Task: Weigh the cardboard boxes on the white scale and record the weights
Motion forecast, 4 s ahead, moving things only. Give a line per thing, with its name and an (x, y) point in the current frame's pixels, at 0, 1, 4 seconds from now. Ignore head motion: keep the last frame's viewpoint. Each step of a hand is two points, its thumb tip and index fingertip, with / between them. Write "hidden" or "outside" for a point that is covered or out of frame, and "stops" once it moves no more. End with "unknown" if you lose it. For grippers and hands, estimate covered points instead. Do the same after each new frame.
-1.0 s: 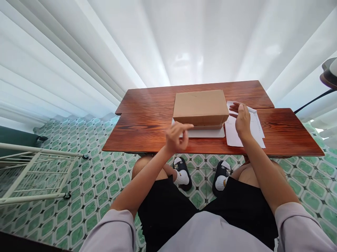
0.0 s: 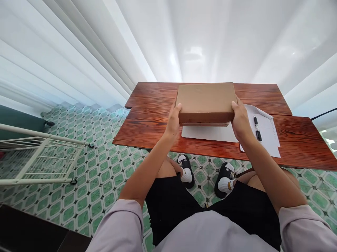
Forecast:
brown cardboard box: (206, 104) (150, 115) (151, 118)
left hand: (180, 104)/(181, 98) (126, 120)/(129, 115) (207, 137)/(213, 140)
right hand: (233, 103)/(228, 94) (165, 112)/(171, 103) (257, 127)/(254, 123)

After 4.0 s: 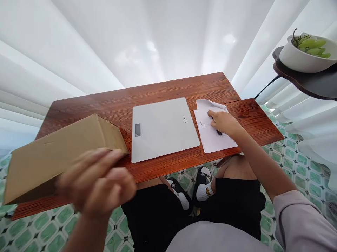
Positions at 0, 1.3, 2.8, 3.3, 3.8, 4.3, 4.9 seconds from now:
brown cardboard box: (63, 155) (63, 155) (63, 155) (63, 155) (63, 155) (63, 155) (1, 169)
black pen: (216, 127) (225, 118) (218, 123) (220, 125) (215, 125) stops
left hand: (144, 173)/(144, 186) (220, 161)/(226, 154) (222, 159)/(224, 156) (222, 159)/(226, 158) (213, 162)/(225, 157) outside outside/(16, 171)
right hand: (216, 121)/(212, 118) (207, 120)/(213, 125) (221, 114)/(214, 112) (222, 117)/(213, 113) (217, 112)/(213, 99) (99, 133)/(114, 117) (85, 142)/(101, 127)

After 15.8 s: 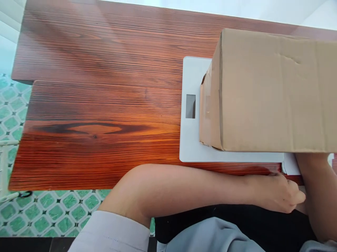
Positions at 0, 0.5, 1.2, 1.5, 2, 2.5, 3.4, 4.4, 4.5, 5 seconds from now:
brown cardboard box: (274, 94) (274, 94) (274, 94) (274, 94) (274, 94) (277, 102) (272, 98) (58, 137) (68, 138) (68, 141)
left hand: (287, 193)/(274, 192) (284, 194)/(274, 192) (277, 190)/(272, 189) (282, 202)/(276, 198) unknown

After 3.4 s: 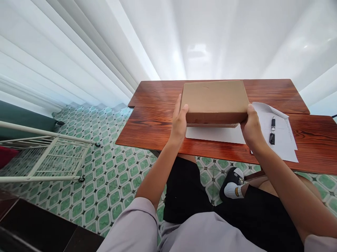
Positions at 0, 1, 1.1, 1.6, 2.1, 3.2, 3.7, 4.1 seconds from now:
brown cardboard box: (215, 104) (149, 116) stops
black pen: (273, 131) (273, 131) (273, 131) (273, 131) (273, 131) (279, 119) (291, 122) (291, 124)
left hand: (183, 105)/(179, 94) (124, 124)/(119, 114) (125, 125)/(121, 115) (126, 127)/(122, 117) (123, 126)/(105, 109) (254, 164)/(267, 158) stops
right hand: (247, 105)/(236, 97) (168, 111)/(167, 103) (167, 112)/(167, 104) (166, 113)/(168, 105) (206, 105)/(206, 102) (271, 118)/(268, 117) (267, 120)/(268, 127) (264, 121)/(269, 128)

